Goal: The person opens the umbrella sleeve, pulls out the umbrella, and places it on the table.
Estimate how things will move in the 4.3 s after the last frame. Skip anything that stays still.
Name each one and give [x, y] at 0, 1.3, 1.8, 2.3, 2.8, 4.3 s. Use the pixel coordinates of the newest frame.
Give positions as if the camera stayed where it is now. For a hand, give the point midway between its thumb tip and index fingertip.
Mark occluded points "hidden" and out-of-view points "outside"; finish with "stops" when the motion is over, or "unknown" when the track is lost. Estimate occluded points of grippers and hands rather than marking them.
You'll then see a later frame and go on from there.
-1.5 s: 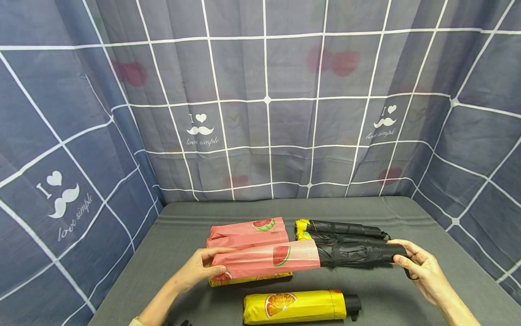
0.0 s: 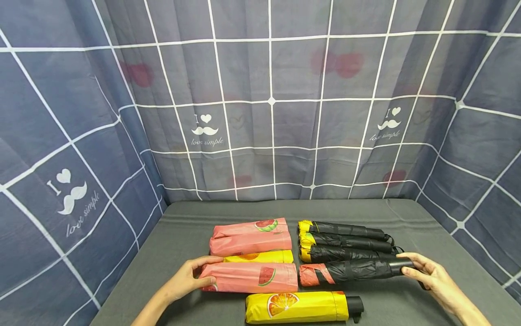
yellow orange-print umbrella sleeve: [296, 306] [296, 306] [297, 306] [297, 307] [298, 308] [307, 292]
black folded umbrella with yellow tip: [354, 305] [354, 305] [353, 305] [353, 306] [353, 308] [371, 284]
left hand: [215, 273] [255, 302] [263, 307] [269, 310] [270, 309] [259, 290]
right hand: [402, 266] [401, 278] [410, 274] [408, 272] [398, 270] [365, 286]

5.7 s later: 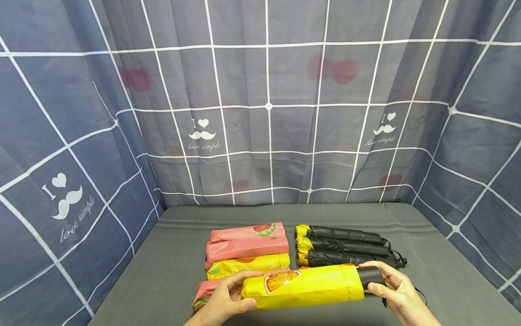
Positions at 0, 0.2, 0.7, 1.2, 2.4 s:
yellow orange-print umbrella sleeve: [302, 287] [304, 283] [288, 276] [267, 283] [249, 303]
black folded umbrella with yellow tip: [369, 278] [370, 276] [360, 275] [352, 279] [373, 291]
left hand: [257, 289] [252, 285] [239, 276] [218, 283] [197, 303]
right hand: [364, 277] [367, 275] [381, 274] [394, 278] [422, 290]

